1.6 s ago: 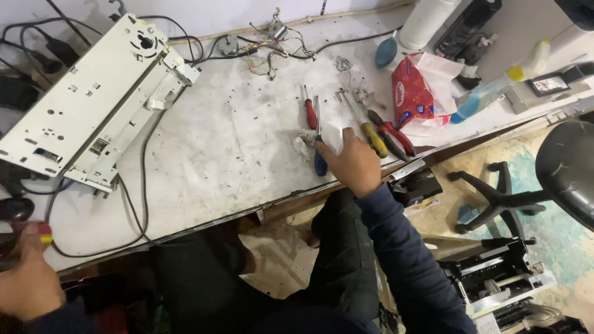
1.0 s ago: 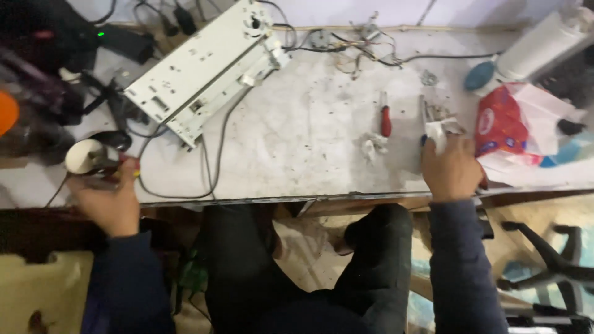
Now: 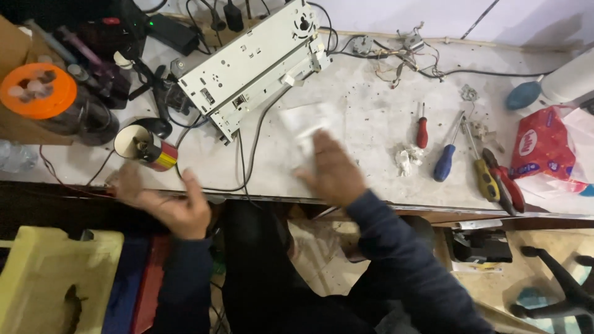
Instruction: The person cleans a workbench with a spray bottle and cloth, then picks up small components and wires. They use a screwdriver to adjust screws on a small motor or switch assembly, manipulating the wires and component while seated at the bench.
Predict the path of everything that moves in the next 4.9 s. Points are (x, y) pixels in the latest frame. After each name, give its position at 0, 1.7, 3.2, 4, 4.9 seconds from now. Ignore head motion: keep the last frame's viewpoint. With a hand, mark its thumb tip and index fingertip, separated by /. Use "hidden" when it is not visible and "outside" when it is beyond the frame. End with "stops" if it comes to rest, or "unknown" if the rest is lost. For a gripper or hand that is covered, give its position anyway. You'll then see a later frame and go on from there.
white cleaning tissue: (309, 126) (266, 112) (328, 79) (378, 124) (377, 142)
spray bottle with blue liquid: hidden outside (429, 229) (447, 245) (444, 243)
left hand: (191, 165)/(138, 168) (303, 136)/(262, 121) (373, 124)/(332, 92) (393, 155)/(368, 137) (430, 166)/(381, 148)
right hand: (296, 170)/(313, 135) outside (416, 188)/(405, 187) (439, 206)/(426, 209) (455, 205)/(441, 201)

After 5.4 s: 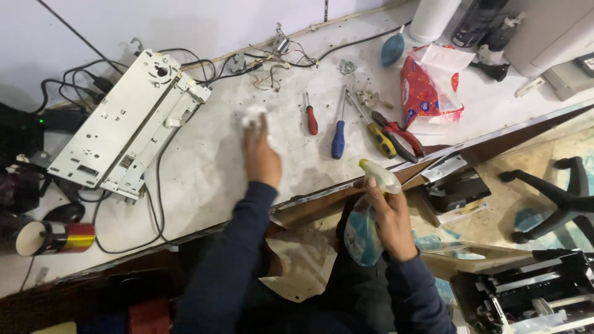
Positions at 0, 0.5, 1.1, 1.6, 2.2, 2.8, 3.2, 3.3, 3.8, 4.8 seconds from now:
white cleaning tissue: (252, 117) (294, 89) (315, 93) (311, 107) (279, 112) (274, 118) hidden hidden hidden (332, 193)
spray bottle with blue liquid: (368, 218) (413, 212) (526, 133) (515, 72) stops
blue-handled screwdriver: (339, 136) (339, 136) (339, 136) (339, 136) (340, 113) (353, 117) (365, 123) (364, 123) (363, 125) (359, 136)
small red-handled screwdriver: (311, 119) (311, 119) (317, 124) (333, 126) (332, 118) (356, 115) (373, 112) (373, 110) (371, 115) (366, 125)
yellow and black screwdriver: (381, 139) (381, 139) (381, 139) (381, 139) (381, 139) (388, 150) hidden hidden hidden (390, 142)
red and black pliers: (398, 136) (398, 136) (398, 136) (398, 136) (398, 136) (405, 142) (417, 147) (417, 146) (417, 147) (408, 141)
left hand: (266, 150)/(261, 121) (311, 117)/(303, 100) (311, 122)/(321, 105) (323, 146)/(318, 117) (280, 117)/(277, 108) (281, 125)/(270, 110) (346, 128)/(307, 107) (354, 121)/(321, 96) (345, 180)/(347, 160) (326, 194)/(337, 185)
right hand: (371, 177)/(362, 178) (429, 171)/(417, 166) (585, 92)/(577, 74) (527, 50)/(583, 34) (315, 127)/(339, 117) (350, 127)/(361, 117) (370, 121)/(379, 115) (370, 121)/(379, 115) (369, 120)/(376, 114) (371, 195)/(372, 183)

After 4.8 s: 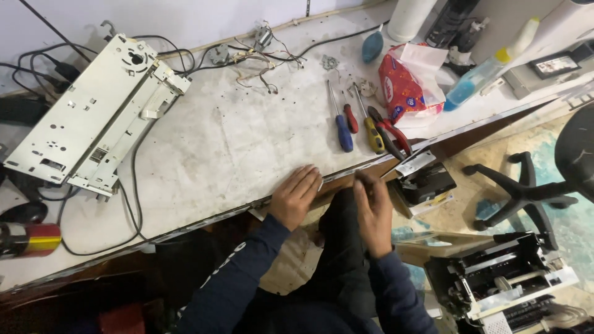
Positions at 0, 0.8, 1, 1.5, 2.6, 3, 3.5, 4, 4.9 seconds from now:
white cleaning tissue: (319, 184) (277, 208) (278, 200) hidden hidden (240, 81) (263, 119) (291, 74) (239, 180)
tangle of thin coloured wires: (260, 68) (260, 68) (260, 68) (260, 68) (265, 68) (249, 60) (258, 86) stops
left hand: (312, 185)/(323, 175) (257, 186)/(278, 197) (272, 185)/(278, 171) (269, 179)/(280, 156) (188, 188)/(184, 166) (186, 187)/(184, 166) (192, 187)/(188, 165) (194, 186)/(189, 167) (197, 187)/(194, 170)
right hand: (358, 184)/(358, 173) (278, 220)/(300, 190) (284, 211)/(300, 182) (276, 191)/(274, 179) (287, 89)/(290, 87) (242, 84)/(241, 83) (268, 122)/(264, 121) (290, 80)/(289, 75) (237, 207)/(236, 180)

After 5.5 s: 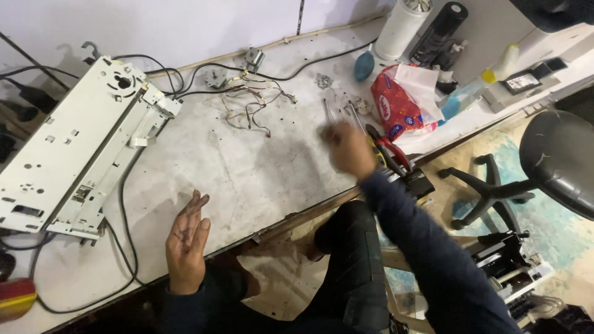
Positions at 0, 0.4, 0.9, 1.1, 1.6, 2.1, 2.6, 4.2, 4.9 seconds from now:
small grey metal bracket: (324, 81) (324, 81) (323, 81) (320, 83) (322, 75) (313, 81) outside (415, 0) (415, 0)
right hand: (326, 137)/(325, 139) (342, 79)/(344, 76) (319, 76)/(333, 77) (317, 89)/(325, 78) (326, 73)/(329, 76) (317, 78)/(323, 78) outside unknown

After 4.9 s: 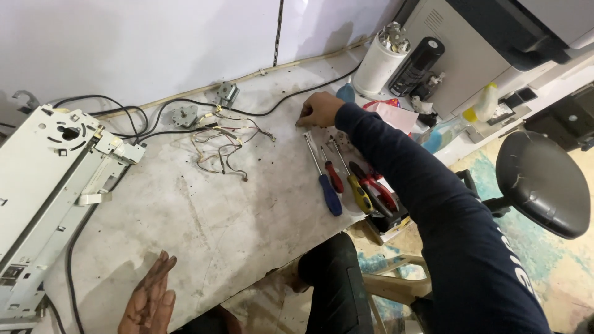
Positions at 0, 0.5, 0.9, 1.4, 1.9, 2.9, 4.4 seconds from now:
tiny wire spring clip: (299, 125) (298, 126) (402, 13) (415, 26) (421, 26) (229, 237) (247, 242)
left hand: (173, 290)/(172, 262) (173, 288)/(173, 261) (171, 287)/(170, 262) (164, 288)/(171, 263) (163, 290)/(171, 264) (206, 240)/(212, 227) (238, 250)/(222, 233)
right hand: (297, 124)/(305, 123) (297, 127)/(301, 120) (394, 12)/(399, 14) (415, 23)/(418, 28) (419, 25)/(426, 27) (250, 210)/(246, 199) (260, 226)/(254, 229)

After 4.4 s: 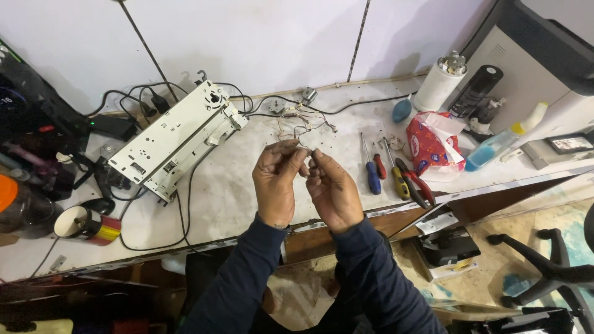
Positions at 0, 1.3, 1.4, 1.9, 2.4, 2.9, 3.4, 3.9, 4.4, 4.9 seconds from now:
tiny wire spring clip: (309, 151) (307, 160) (309, 158) (305, 164) (312, 153) (312, 162) (310, 162) (281, 162) hidden hidden
yellow plastic drawer: (42, 328) (42, 328) (42, 328) (42, 328) (42, 328) (42, 328) (42, 328) (42, 328) outside outside
left hand: (303, 151)/(296, 140) (302, 153)/(297, 152) (303, 152)/(298, 153) (301, 155)/(298, 157) (296, 153)/(298, 140) (302, 154)/(299, 156) (302, 153)/(299, 155) (279, 162)/(277, 161) outside outside
right hand: (318, 153)/(313, 156) (315, 164)/(311, 166) (317, 162)/(313, 163) (311, 170)/(305, 169) (323, 161)/(317, 161) (335, 160)/(320, 156) (334, 155)/(327, 161) (314, 185)/(333, 154) (315, 191)/(318, 180) (319, 192)/(320, 183)

